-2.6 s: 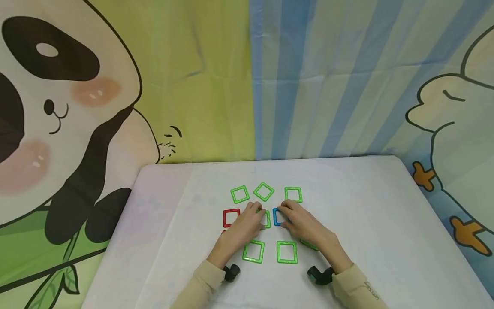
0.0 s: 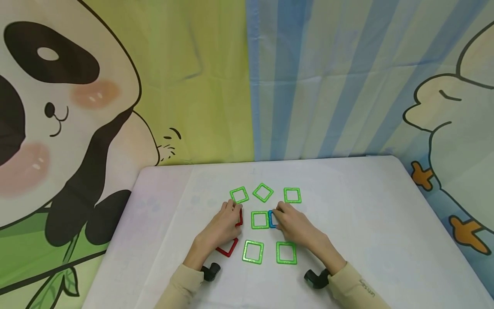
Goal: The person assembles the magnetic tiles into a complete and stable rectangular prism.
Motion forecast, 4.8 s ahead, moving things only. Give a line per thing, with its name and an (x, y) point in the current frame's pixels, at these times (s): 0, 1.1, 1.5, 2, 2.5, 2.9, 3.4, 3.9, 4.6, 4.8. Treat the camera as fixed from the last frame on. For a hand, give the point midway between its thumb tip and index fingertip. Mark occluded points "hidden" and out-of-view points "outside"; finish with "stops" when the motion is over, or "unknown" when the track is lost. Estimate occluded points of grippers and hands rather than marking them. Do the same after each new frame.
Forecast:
red and green square magnetic tile: (235, 218) (242, 217) (247, 215) stops
left hand: (236, 218) (245, 217) (247, 216) (250, 215) (249, 210) stops
right hand: (272, 220) (272, 220) (271, 220) (272, 220) (273, 219) (264, 225) (252, 242) (251, 244) (252, 240) (253, 238)

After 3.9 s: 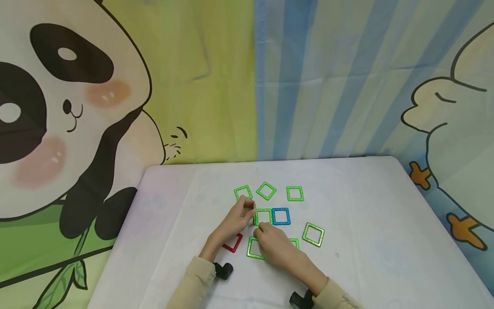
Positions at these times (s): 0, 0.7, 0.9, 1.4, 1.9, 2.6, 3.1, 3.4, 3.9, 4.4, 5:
green square magnetic tile: (257, 247) (262, 244) (263, 240) (265, 230) (264, 224) stops
right hand: (255, 239) (256, 236) (258, 233) (261, 229) (261, 224) (260, 221) (273, 224) (277, 228) (283, 235) (286, 239) (287, 242)

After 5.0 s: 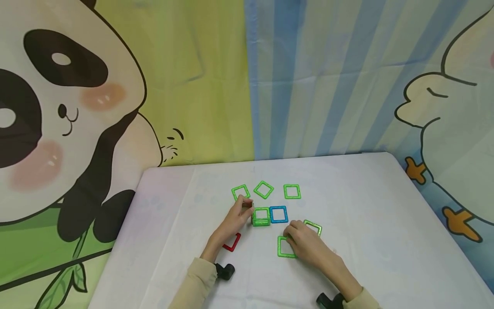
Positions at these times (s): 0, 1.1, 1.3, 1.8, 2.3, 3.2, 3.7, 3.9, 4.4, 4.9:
green square magnetic tile: (288, 246) (285, 236) (284, 232) (282, 227) (279, 223) stops
right hand: (284, 239) (281, 230) (280, 228) (278, 224) (277, 221) (276, 220) (283, 218) (288, 220) (298, 224) (304, 230)

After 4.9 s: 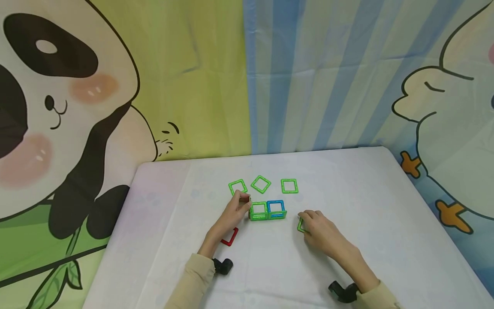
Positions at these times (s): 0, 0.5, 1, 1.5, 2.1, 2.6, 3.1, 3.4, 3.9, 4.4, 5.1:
red and green square magnetic tile: (308, 224) (307, 225) (307, 223) (308, 220) (302, 213) (298, 209) (293, 206) (289, 205) stops
right hand: (302, 225) (301, 224) (306, 222) (306, 220) (300, 212) (296, 207) (292, 206) (288, 205) stops

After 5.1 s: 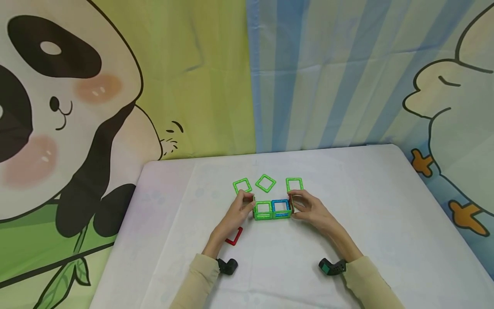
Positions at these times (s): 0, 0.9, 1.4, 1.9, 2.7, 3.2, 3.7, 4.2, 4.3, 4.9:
blue square magnetic tile: (281, 208) (281, 208) (281, 208) (280, 212) (274, 224) (266, 230) stops
green square magnetic tile: (263, 216) (263, 216) (263, 216) (260, 216) (256, 214) stops
green square magnetic tile: (282, 215) (282, 215) (282, 215) (279, 220) (267, 229) (258, 233) (253, 233) stops
red and green square magnetic tile: (291, 205) (291, 206) (291, 205) (290, 214) (281, 231) (269, 239) (263, 241) stops
right hand: (289, 206) (286, 207) (286, 208) (287, 216) (289, 231) (280, 241) (279, 234) (288, 209) (289, 206) (293, 192)

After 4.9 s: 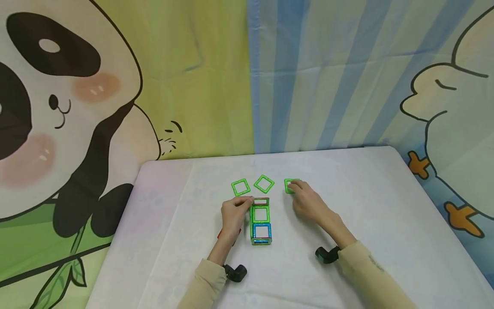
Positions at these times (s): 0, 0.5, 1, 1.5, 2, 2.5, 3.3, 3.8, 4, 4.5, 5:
green square magnetic tile: (293, 186) (293, 186) (294, 189) (293, 192) (293, 196) (290, 200) (286, 204) (282, 206) (280, 207) (275, 210) (271, 211)
right hand: (291, 192) (289, 188) (291, 188) (291, 193) (288, 199) (287, 201) (283, 206) (280, 208) (278, 208) (272, 210) (269, 210)

